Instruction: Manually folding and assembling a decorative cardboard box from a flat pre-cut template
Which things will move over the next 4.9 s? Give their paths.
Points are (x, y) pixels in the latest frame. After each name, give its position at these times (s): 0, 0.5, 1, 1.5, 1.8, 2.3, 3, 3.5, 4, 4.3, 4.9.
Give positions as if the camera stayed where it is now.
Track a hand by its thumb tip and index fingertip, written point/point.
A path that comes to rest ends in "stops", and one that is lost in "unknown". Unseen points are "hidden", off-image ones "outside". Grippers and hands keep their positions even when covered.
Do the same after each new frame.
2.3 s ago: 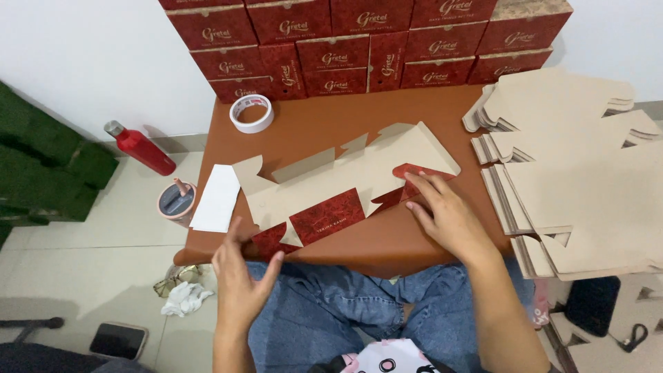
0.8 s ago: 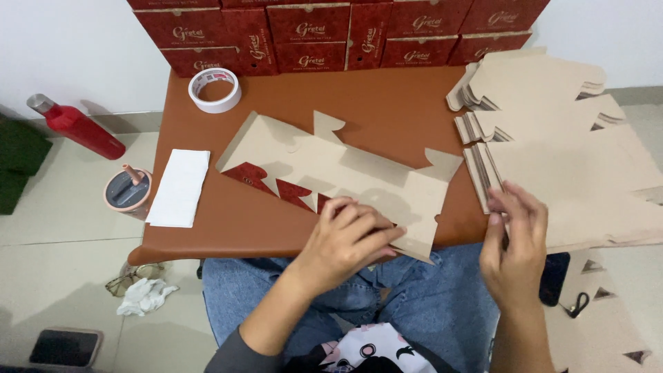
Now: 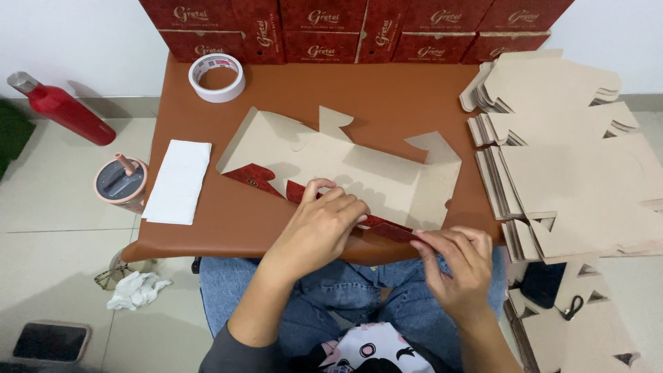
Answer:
red and tan cardboard box: (344, 176) (341, 175) (336, 173) (375, 181) (372, 169) (367, 164) (369, 163) (370, 162) (362, 163) (362, 161) (354, 161)
left hand: (358, 219)/(359, 217) (355, 218)/(361, 217) (373, 243)/(384, 237) (327, 242)/(337, 215) (359, 259)/(358, 240) (340, 250)/(337, 253) (351, 228)/(355, 208) (349, 226)/(357, 211) (352, 227)/(360, 210) (353, 226)/(361, 212) (374, 244)/(371, 219)
right hand: (416, 243)/(420, 233) (415, 242)/(413, 231) (449, 208)/(427, 174) (399, 251)/(386, 241) (396, 220)/(380, 213) (377, 216)/(380, 214) (393, 215)/(375, 206) (464, 195)/(438, 172) (409, 196)/(404, 194) (395, 199)/(393, 197) (389, 213)/(373, 210)

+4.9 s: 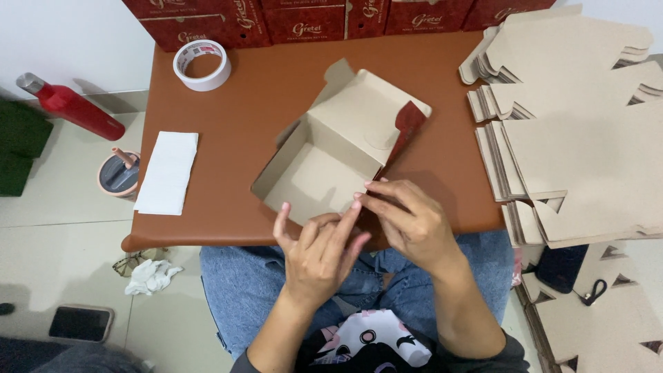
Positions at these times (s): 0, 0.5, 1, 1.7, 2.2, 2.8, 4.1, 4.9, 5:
red and tan cardboard box: (340, 145) (321, 158) (334, 155) (333, 154) (335, 151) (342, 155) (333, 143) stops
white paper napkin: (167, 173) (167, 173) (167, 173) (167, 173) (167, 173) (167, 173) (133, 177) (98, 200) (152, 191)
left hand: (363, 232)/(358, 206) (270, 229)/(289, 212) (317, 207)/(317, 193) (324, 202)/(325, 186) (332, 204)/(344, 187) (270, 175)/(289, 148) (144, 218)/(141, 200) (176, 192)/(133, 140) (182, 182)/(170, 164)
right hand: (378, 199)/(361, 196) (370, 242)/(352, 220) (365, 238)/(365, 215) (373, 230)/(359, 216) (374, 228)/(359, 215) (400, 211)/(389, 196) (166, 217)/(150, 200) (191, 195)/(182, 193) (262, 169)/(252, 165)

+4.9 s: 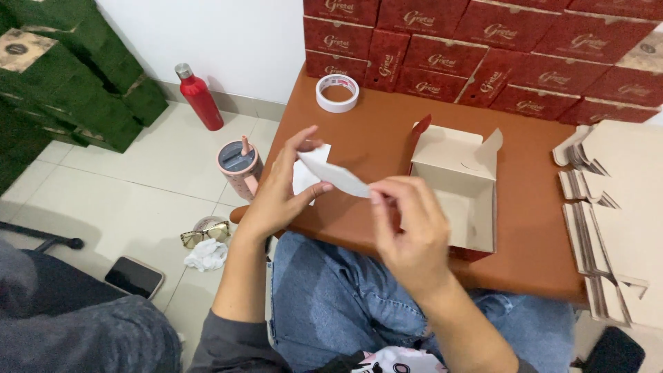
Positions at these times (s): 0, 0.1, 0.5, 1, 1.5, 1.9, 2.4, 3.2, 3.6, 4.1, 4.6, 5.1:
red and tan cardboard box: (456, 189) (456, 189) (456, 189) (456, 189) (456, 189) (454, 191) (474, 197) (473, 217) (467, 214) (466, 217) (460, 221) (458, 223)
white paper napkin: (335, 174) (390, 179) (476, 199) (456, 214) (471, 223) (471, 223) (471, 223) (471, 223) (471, 223) hidden hidden hidden
left hand: (332, 188)/(319, 139) (346, 181)/(344, 165) (418, 184)/(418, 182) (407, 196)/(410, 190) (454, 102)/(409, 109) (439, 119)/(416, 130) (415, 169)/(424, 126) (429, 206)/(428, 168) (421, 220)/(426, 180) (423, 252)/(432, 218) (419, 246)/(431, 233) (409, 249)/(422, 241)
right hand: (377, 193)/(373, 189) (445, 189)/(442, 184) (499, 213)/(495, 208) (458, 206)/(461, 214) (533, 125)/(515, 146) (497, 135)/(499, 144) (543, 179)/(539, 149) (523, 223)/(518, 194) (505, 238)/(509, 207) (502, 268)/(497, 231) (500, 264)/(491, 249) (506, 275)/(497, 252)

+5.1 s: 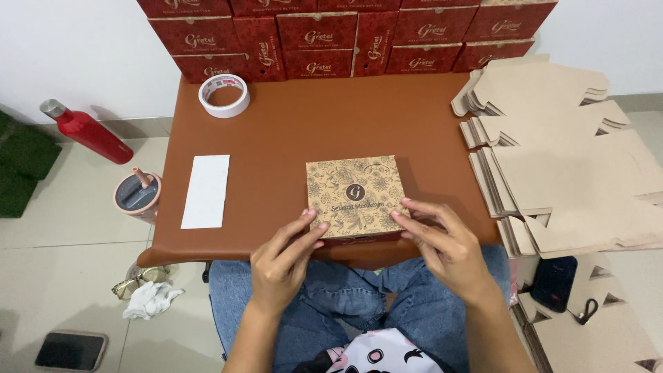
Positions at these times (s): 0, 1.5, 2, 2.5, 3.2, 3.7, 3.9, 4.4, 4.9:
red and tan cardboard box: (355, 198) (359, 200) (358, 200) (355, 197) (360, 192) (359, 180) (354, 181) (358, 182) (360, 181)
left hand: (316, 238)/(323, 227) (315, 246)/(320, 238) (321, 240)/(326, 227) (320, 244)/(324, 227) (318, 237)/(316, 225) (309, 203)/(310, 195) (321, 213)/(328, 198) (346, 217)/(353, 209) (346, 220)/(352, 205)
right hand: (414, 233)/(396, 215) (412, 244)/(407, 232) (410, 236)/(405, 227) (409, 239)/(415, 221) (407, 239)/(410, 225) (391, 239)/(386, 225) (389, 240)/(383, 224) (388, 229)/(393, 211) (410, 211)/(398, 204)

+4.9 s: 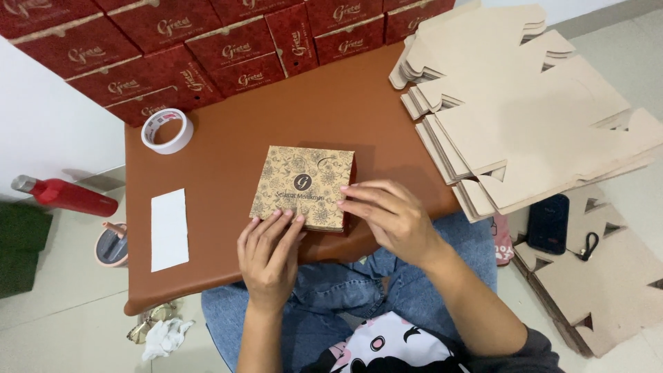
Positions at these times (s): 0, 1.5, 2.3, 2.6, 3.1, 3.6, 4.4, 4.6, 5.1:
red and tan cardboard box: (305, 190) (311, 185) (303, 189) (296, 195) (323, 182) outside outside outside outside
left hand: (301, 231)/(301, 216) (336, 234)/(332, 223) (338, 245)/(244, 194) (326, 253)/(239, 187) (314, 226)/(296, 193) (420, 51)/(424, 6) outside outside (356, 174)/(347, 159)
right hand: (358, 209)/(343, 206) (359, 219)/(358, 199) (347, 217)/(334, 214) (337, 228)/(322, 224) (359, 225)/(356, 199) (510, 39)/outside outside outside (412, 152)/(404, 121)

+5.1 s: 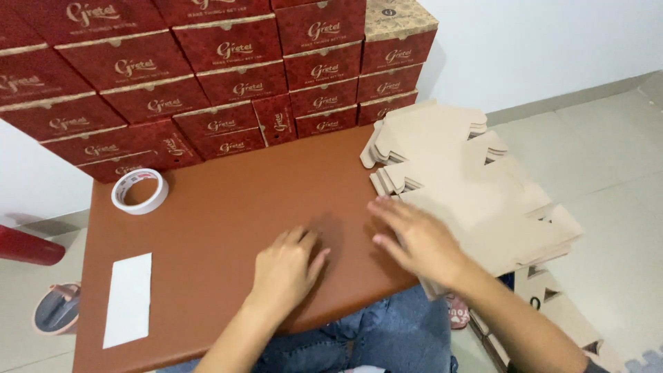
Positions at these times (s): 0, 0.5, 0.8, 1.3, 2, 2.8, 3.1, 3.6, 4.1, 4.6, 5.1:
flat cardboard box template: (471, 192) (471, 192) (471, 192) (471, 195) (298, 257) (273, 240) (268, 243) (273, 241) (276, 246) stops
left hand: (322, 251)/(315, 234) (274, 305)/(263, 268) (274, 306)/(262, 269) (276, 306)/(263, 269) (261, 340)/(238, 294) (217, 320)/(199, 298) (201, 331)/(206, 304) outside/(212, 304) (200, 321)/(193, 323) (208, 292)/(203, 272) (205, 291)/(207, 271)
right hand: (377, 234)/(371, 203) (292, 316)/(291, 276) (439, 293)/(449, 273) (472, 276)/(477, 266) (265, 358)/(259, 343) (315, 300)/(300, 285) (252, 353)/(261, 302) (299, 344)/(289, 285) (347, 289)/(345, 265) (315, 267)/(316, 236) (241, 310)/(234, 268)

